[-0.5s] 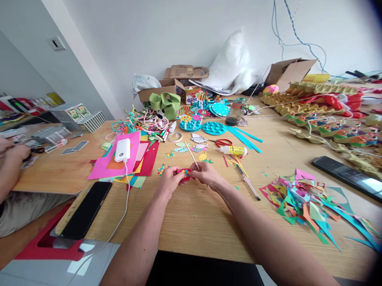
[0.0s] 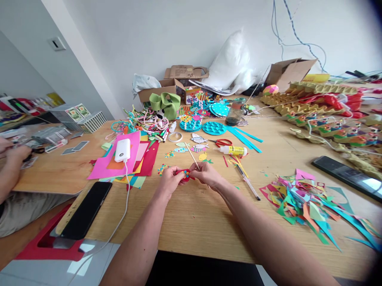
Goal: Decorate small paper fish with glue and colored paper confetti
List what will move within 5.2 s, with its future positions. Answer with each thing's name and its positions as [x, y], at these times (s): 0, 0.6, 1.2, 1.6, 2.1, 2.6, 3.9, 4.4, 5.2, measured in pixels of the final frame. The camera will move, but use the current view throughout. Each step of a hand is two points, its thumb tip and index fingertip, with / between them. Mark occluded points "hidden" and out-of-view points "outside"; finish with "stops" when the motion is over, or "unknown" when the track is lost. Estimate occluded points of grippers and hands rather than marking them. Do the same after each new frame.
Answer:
red paper fish with confetti dots: [185, 174] [185, 172] [184, 169] [185, 168] [193, 169] [193, 169] [190, 165] [190, 165] [189, 157]
thin wooden stick: [195, 161] [198, 160] [199, 158] [200, 157] [201, 156] [208, 156] [236, 148] [199, 160] [213, 176]
left hand: [187, 174]/[186, 174] [183, 169]/[182, 171] [180, 168]/[180, 169] [181, 167]/[180, 168] [177, 165]/[175, 161] [185, 181]/[193, 171] [187, 185]/[192, 172] [184, 181]/[188, 169] [192, 175]/[190, 164]
right hand: [191, 175]/[190, 176] [192, 172]/[193, 174] [193, 168]/[197, 170] [194, 167]/[197, 170] [204, 165]/[203, 169] [209, 162]/[205, 162] [227, 147]/[223, 145] [206, 162]/[199, 163] [217, 169]/[208, 168]

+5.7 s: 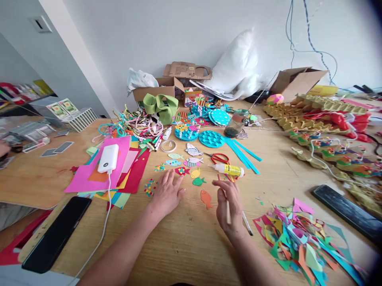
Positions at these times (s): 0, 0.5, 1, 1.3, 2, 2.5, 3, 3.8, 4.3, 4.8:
thin wooden stick: [228, 210] [218, 206] [210, 203] [202, 210] [206, 199] [200, 188] [202, 208] [204, 200] [208, 206] [206, 207]
orange paper fish: [205, 199] [205, 199] [204, 198] [200, 198] [190, 199] stops
green paper fish: [198, 182] [198, 182] [198, 182] [198, 182] [196, 182] [190, 192] [190, 192] [188, 184] stops
yellow paper fish: [195, 173] [195, 173] [195, 173] [195, 173] [195, 173] [193, 173] [196, 176] [197, 183] stops
left hand: [182, 189]/[182, 176] [181, 194]/[186, 196] [177, 189]/[181, 191] [174, 186]/[177, 186] [193, 215]/[194, 205] [189, 211]/[189, 209] [190, 214]/[191, 210] [189, 205]/[190, 193] [186, 201]/[188, 192] [190, 209]/[191, 200]

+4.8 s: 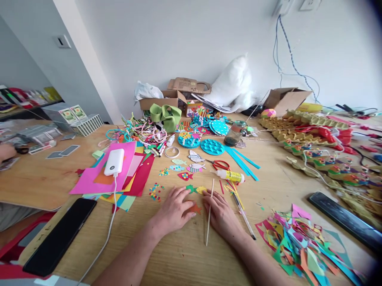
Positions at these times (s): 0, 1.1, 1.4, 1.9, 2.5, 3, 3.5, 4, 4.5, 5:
thin wooden stick: [210, 211] [210, 212] [209, 210] [210, 207] [223, 209] [216, 208] [210, 216] [211, 218] [217, 208] [216, 205]
orange paper fish: [194, 208] [194, 208] [194, 208] [194, 208] [192, 197] stops
left hand: [194, 213]/[195, 204] [193, 216]/[195, 211] [196, 219]/[195, 214] [196, 220]/[198, 208] [191, 209]/[194, 205] [191, 211]/[193, 208] [191, 211]/[193, 210] [193, 209]/[194, 196] [193, 206]/[193, 198] [197, 216]/[197, 209]
right hand: [208, 203]/[200, 200] [206, 204]/[201, 202] [207, 202]/[202, 201] [208, 199]/[203, 197] [217, 199]/[211, 195] [211, 200]/[204, 194] [204, 208]/[197, 204] [202, 211]/[197, 207] [211, 200]/[205, 196] [212, 199]/[206, 194]

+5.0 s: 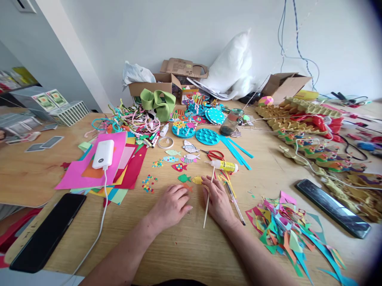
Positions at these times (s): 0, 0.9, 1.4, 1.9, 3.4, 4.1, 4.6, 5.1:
left hand: [191, 207]/[191, 199] [177, 186]/[181, 183] [176, 186]/[182, 186] [177, 187]/[183, 184] stops
right hand: [205, 189]/[200, 185] [215, 191]/[205, 184] [218, 188]/[206, 181] [226, 161]/[222, 162] [226, 169]/[224, 162] [225, 169]/[224, 162] [224, 169]/[222, 161] [222, 155]/[222, 149]

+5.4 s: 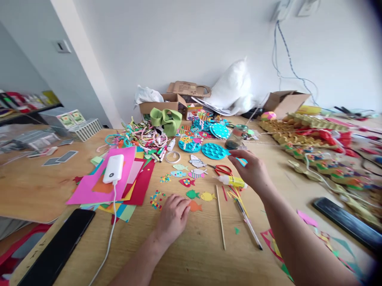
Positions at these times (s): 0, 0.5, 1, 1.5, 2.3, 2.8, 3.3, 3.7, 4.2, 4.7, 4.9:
orange paper fish: [195, 207] [195, 207] [195, 207] [195, 207] [193, 206] [195, 207] [199, 206] [202, 204] stops
green paper fish: [192, 195] [192, 195] [192, 195] [192, 195] [192, 195] [186, 194] [185, 198] [185, 202] stops
clear pen with black ends: [249, 225] [252, 231] [253, 209] [227, 186] [206, 218] [207, 216] [211, 213] [214, 210] [239, 188] [225, 189] [226, 192]
left hand: [188, 206]/[193, 202] [187, 205]/[192, 202] [180, 201]/[187, 197] [195, 215]/[193, 201] [190, 209]/[189, 199] [189, 208]/[187, 200] [188, 209]/[186, 205] [191, 216]/[188, 210] [191, 219]/[188, 212] stops
right hand: [230, 157]/[228, 156] [246, 209]/[249, 216] [252, 207]/[254, 214] [226, 180]/[221, 176] [206, 219]/[195, 215] [205, 218]/[197, 215] [212, 215]/[203, 213] [214, 211]/[205, 208] [240, 182]/[227, 174] [217, 182]/[215, 184] [217, 184]/[218, 187]

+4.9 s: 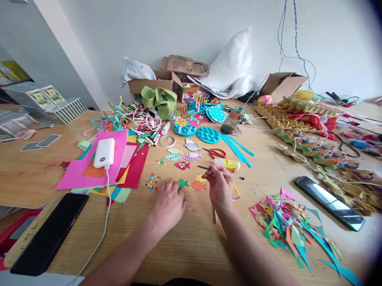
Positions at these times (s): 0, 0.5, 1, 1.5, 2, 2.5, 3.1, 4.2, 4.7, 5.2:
clear pen with black ends: [221, 172] [201, 173] [199, 181] [197, 182] stops
left hand: [187, 200]/[184, 192] [185, 196]/[184, 191] [183, 193]/[183, 192] [182, 196]/[181, 195] [182, 197]/[181, 193] [181, 196]/[180, 194] stops
right hand: [213, 166]/[213, 169] [194, 169]/[197, 174] [187, 178]/[191, 183] [185, 179]/[188, 185] stops

